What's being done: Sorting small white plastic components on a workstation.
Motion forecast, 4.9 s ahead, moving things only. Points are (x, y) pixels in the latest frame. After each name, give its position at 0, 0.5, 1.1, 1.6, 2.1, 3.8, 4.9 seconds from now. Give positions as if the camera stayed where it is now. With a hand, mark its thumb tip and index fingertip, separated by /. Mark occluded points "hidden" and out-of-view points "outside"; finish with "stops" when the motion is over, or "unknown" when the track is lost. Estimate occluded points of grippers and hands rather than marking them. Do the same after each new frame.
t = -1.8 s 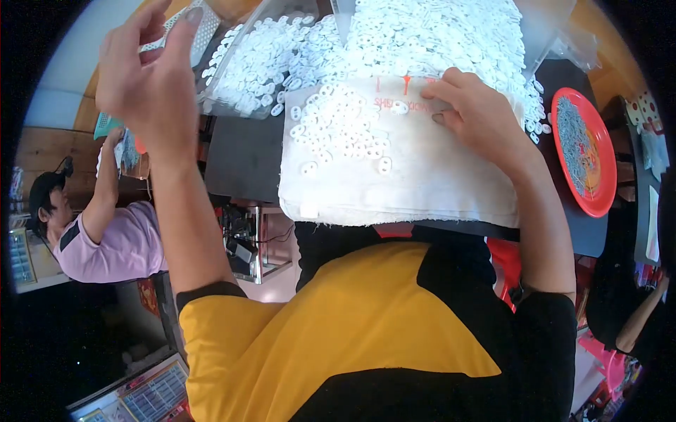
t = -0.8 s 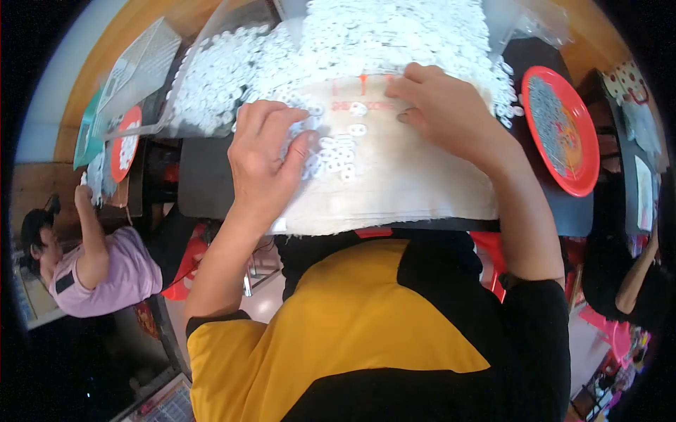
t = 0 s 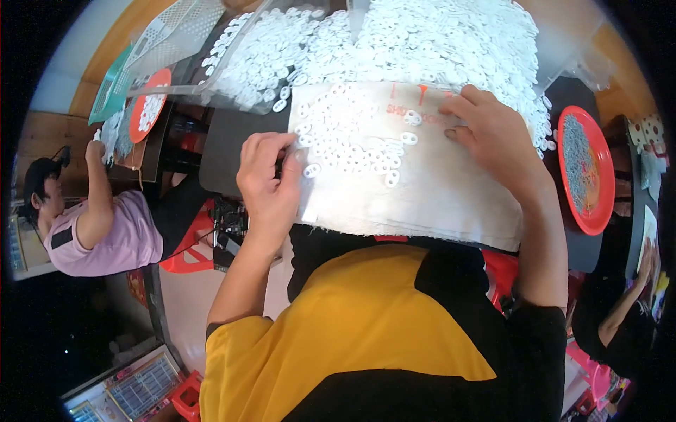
white cloth with red print: (407, 164) (408, 168) (411, 170) (430, 143) (475, 92) (570, 88) (209, 255)
batch of small white plastic pieces: (346, 134) (346, 134) (381, 128) (440, 106) hidden hidden hidden
left hand: (295, 158)/(293, 142) (292, 166)/(286, 148) (331, 74)/(330, 56) outside outside unknown
right hand: (463, 128)/(454, 111) (457, 134)/(452, 115) (448, 129)/(446, 118) (463, 108)/(460, 99) (475, 134)/(469, 50) unknown

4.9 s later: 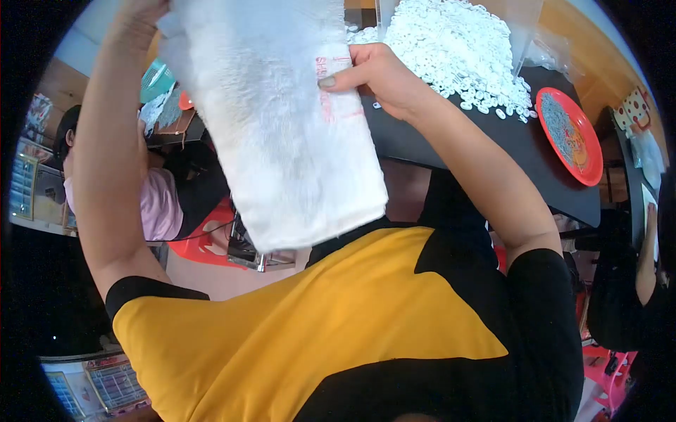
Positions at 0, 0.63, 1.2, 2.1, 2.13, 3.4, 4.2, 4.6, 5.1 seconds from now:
white cloth with red print: (280, 116) (344, 123) (336, 132) (340, 133) (336, 127) stops
small white two-hole plastic piece: hidden hidden hidden hidden hidden hidden (429, 129) (424, 130) (440, 106)
left hand: outside (306, 119)/(306, 102) (293, 100)/(305, 88) (359, 108)/(357, 101) (360, 102)/(356, 96) (460, 72)/(461, 76) (447, 73)/(447, 75) stops
right hand: (326, 86)/(312, 71) (372, 73)/(360, 68) (381, 109)/(379, 104) (433, 111)/(428, 90) (440, 108)/(436, 87) (485, 113)/(481, 108) (439, 129)/(432, 122) stops

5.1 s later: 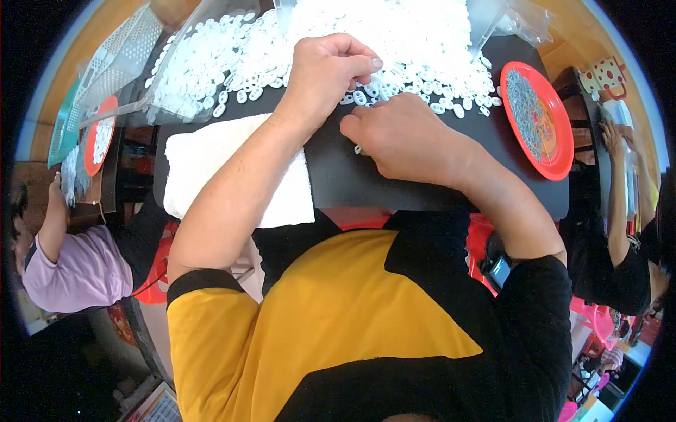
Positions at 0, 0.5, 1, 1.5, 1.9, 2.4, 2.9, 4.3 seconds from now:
small white two-hole plastic piece: (373, 117) (395, 80) (378, 78) (380, 80) (384, 82) (385, 83) (387, 87) (396, 81)
left hand: (376, 63)/(377, 63) (386, 71)/(386, 89) (377, 68)/(381, 79) (378, 71)/(383, 77) (381, 75)/(384, 80) (383, 77)/(385, 79) (383, 84)/(392, 81) (394, 77)/(391, 84)
right hand: (375, 143)/(368, 135) (404, 82)/(404, 73) (499, 120)/(510, 115) (504, 131)/(511, 128) (486, 123)/(483, 114) (476, 119)/(477, 113) (479, 110)/(478, 101) (469, 102)/(465, 92)

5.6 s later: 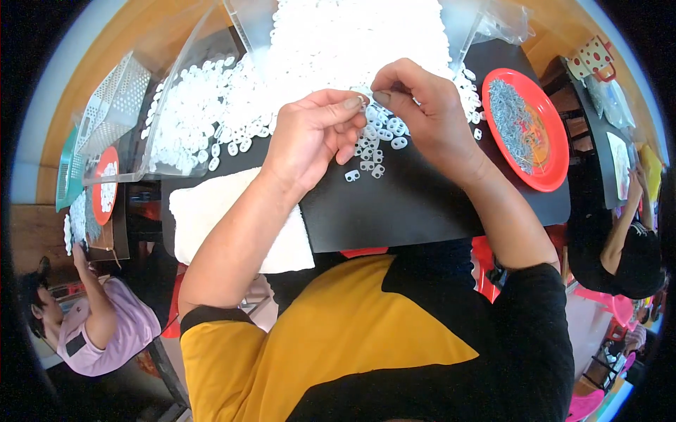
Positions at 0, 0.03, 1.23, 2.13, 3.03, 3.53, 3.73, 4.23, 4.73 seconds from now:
thin metal pin: (371, 97) (370, 97) (364, 102) (359, 94) (359, 101) (357, 102) hidden hidden hidden
right hand: (384, 93)/(384, 87) (383, 94)/(383, 88) (370, 100)/(367, 92) (371, 95)/(371, 89) (371, 101)/(373, 99) (362, 102)/(364, 103) (372, 90)/(375, 93) (410, 138)/(405, 133) (404, 156)/(413, 146)

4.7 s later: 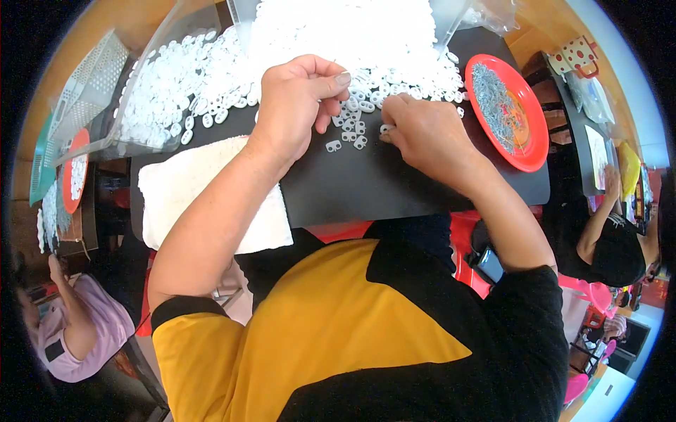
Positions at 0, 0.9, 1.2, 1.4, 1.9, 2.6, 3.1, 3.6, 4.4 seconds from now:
small white two-hole plastic piece: (349, 77) (306, 46) (308, 50) (320, 49) (325, 55) (325, 58) (325, 58) (342, 61) (351, 63)
white oval plastic cover: (386, 130) (297, 99) (315, 79) (338, 50) (339, 48) (334, 52) (330, 56) (349, 57) (354, 58)
left hand: (346, 76)/(346, 78) (292, 43)/(299, 44) (299, 48)/(305, 48) (310, 48)/(315, 50) (319, 56)/(324, 59) (319, 58)/(322, 64) (321, 59)/(324, 63) (335, 57)/(337, 57) (349, 72)/(350, 49)
right hand: (387, 131)/(396, 121) (304, 109)/(297, 92) (320, 88)/(317, 79) (349, 47)/(341, 46) (354, 43)/(341, 39) (346, 50)/(335, 42) (345, 48)/(332, 47) (361, 47)/(354, 54) (364, 51)/(359, 70)

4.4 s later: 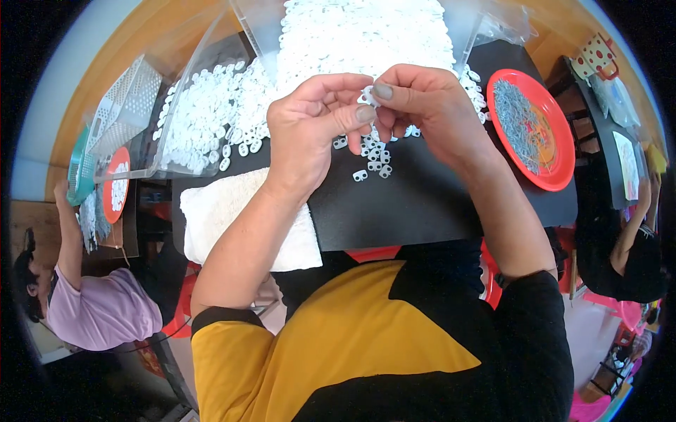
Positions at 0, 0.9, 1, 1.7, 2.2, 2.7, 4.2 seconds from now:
small white two-hole plastic piece: (369, 97) (362, 114) (359, 110) hidden hidden hidden hidden
white oval plastic cover: (369, 95) (361, 114) (356, 110) hidden hidden hidden hidden
small white two-hole plastic piece: (360, 175) (360, 175) (360, 175) (360, 175) (360, 177) hidden (377, 147)
left hand: (367, 107)/(367, 83) (371, 125)/(359, 105) (369, 118)/(357, 102) (188, 58)/(174, 56) (361, 164)/(349, 155) (359, 169)/(347, 161) (368, 153)/(366, 145)
right hand: (379, 86)/(377, 103) (372, 105)/(376, 126) (369, 102)/(371, 125) (498, 102)/(498, 97) (495, 142)/(493, 131) (465, 135)/(466, 127) (511, 118)/(511, 110)

